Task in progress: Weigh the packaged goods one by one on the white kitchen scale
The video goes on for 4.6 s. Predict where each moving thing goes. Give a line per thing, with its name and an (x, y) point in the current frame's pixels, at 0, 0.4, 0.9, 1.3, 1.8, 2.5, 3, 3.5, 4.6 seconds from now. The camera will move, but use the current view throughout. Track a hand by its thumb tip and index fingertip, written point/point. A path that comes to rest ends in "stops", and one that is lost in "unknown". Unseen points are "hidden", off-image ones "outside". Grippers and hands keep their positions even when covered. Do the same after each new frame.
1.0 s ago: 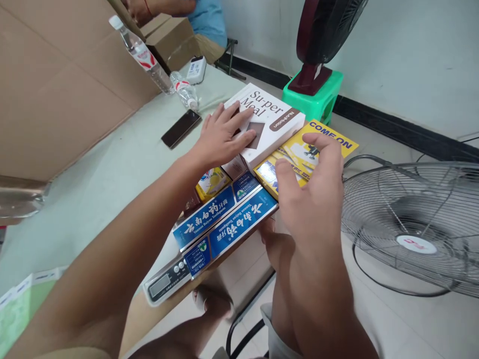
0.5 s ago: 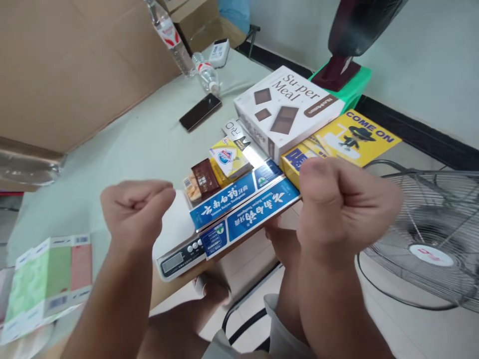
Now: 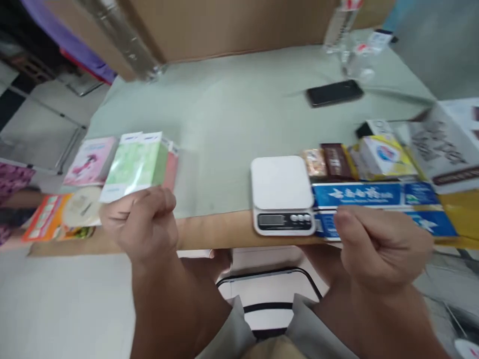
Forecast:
green and white toothpaste box: (148, 167) (148, 167) (150, 175) (188, 165) (278, 180) (288, 181) (456, 91) outside (453, 129)
left hand: (169, 194)/(135, 228) (80, 207)/(78, 235) (129, 206)/(131, 236) (163, 208)/(169, 244) (251, 212)/(250, 236) (269, 200)/(255, 201) (459, 168)/(369, 162) unknown
right hand: (326, 210)/(366, 251) (179, 199)/(185, 209) (156, 157)/(153, 147) (199, 139)/(195, 117) (291, 161)/(294, 140) (337, 175)/(330, 159) (474, 176)/(452, 140) outside (440, 177)/(422, 158)

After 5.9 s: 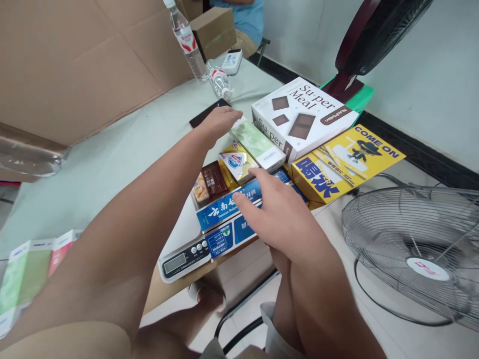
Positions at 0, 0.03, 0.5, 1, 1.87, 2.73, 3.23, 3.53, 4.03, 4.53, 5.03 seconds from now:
green and white toothpaste box: (22, 281) (22, 281) (22, 281) (22, 281) (22, 281) (22, 281) (36, 290) outside (135, 248) (130, 260) (147, 253)
left hand: (243, 117)/(241, 120) (243, 119)/(242, 122) (243, 120)/(241, 118) (284, 108)/(277, 90) (137, 262)/(98, 289) outside outside outside (103, 349)/(104, 342) (128, 289)/(138, 270) (161, 299)/(166, 260)
right hand: (238, 191)/(247, 172) (239, 191)/(247, 174) (241, 190)/(247, 179) (248, 186)/(253, 178) (183, 249)/(213, 264) (31, 279)/(28, 277) (32, 258)/(41, 250) unknown

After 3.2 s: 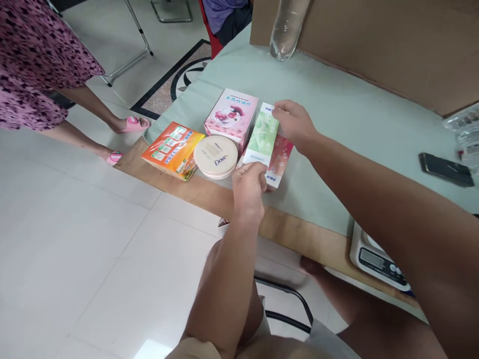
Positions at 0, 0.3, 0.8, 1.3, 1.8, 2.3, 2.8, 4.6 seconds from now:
green and white toothpaste box: (262, 137) (296, 141) (388, 211) (398, 224) (401, 224) (441, 298) (454, 289) outside
left hand: (266, 169)/(250, 184) (310, 189)/(276, 198) (443, 293)/(386, 267) (422, 252)/(410, 237) (442, 290)/(431, 255) (473, 310)/(457, 257) (452, 288)/(460, 262) (297, 172)/(297, 192)

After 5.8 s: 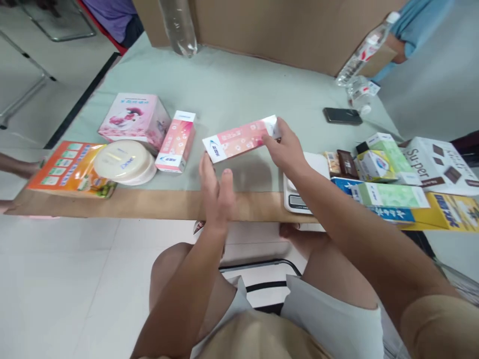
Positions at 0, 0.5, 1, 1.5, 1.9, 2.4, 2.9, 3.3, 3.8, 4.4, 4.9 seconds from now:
pink and white toothpaste box: (242, 139) (306, 168) (314, 167) (410, 220) (388, 210) (393, 206) stops
left hand: (229, 166)/(217, 148) (275, 170)/(266, 160) (288, 157)/(278, 162) unknown
right hand: (262, 139)/(266, 128) (325, 197)/(343, 173) (344, 209)/(355, 186) (450, 240)/(478, 222) (397, 226)/(413, 208) (395, 224)/(416, 208) (396, 227)/(403, 216) (393, 228)/(404, 210) (453, 247)/(460, 238) (345, 236)/(376, 253) (216, 162)/(214, 153)

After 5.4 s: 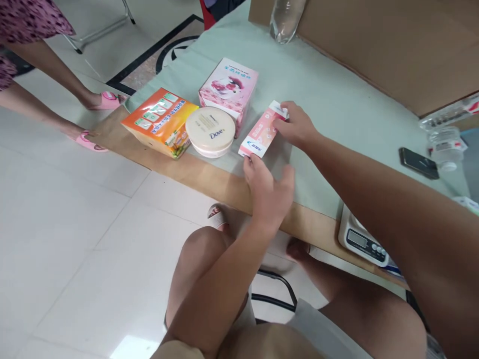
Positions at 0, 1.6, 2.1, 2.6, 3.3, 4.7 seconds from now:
pink and white toothpaste box: (263, 131) (391, 200) outside outside outside outside
pink floral box: (229, 88) (229, 88) (229, 88) (229, 88) (229, 88) (248, 102)
left hand: (287, 167)/(263, 149) (388, 231)/(380, 198) outside outside outside (275, 134)/(267, 161)
right hand: (276, 126)/(279, 108) (455, 283)/(478, 284) outside outside outside (253, 134)/(254, 91)

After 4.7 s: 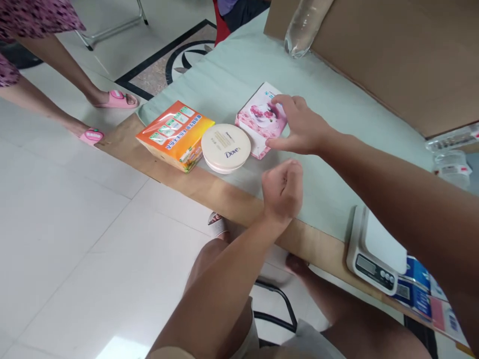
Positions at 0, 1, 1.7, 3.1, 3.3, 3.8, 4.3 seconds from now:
pink floral box: (264, 118) (458, 231) (423, 230) (451, 209) (444, 208) (439, 212) (439, 212)
left hand: (296, 159)/(285, 184) (440, 263)/(437, 212) (413, 253)/(406, 193) (472, 219)/(458, 197) (466, 207)/(451, 193) (452, 195)/(444, 198) (214, 164)/(198, 157)
right hand: (266, 150)/(271, 107) outside outside outside outside outside (302, 209)/(299, 185)

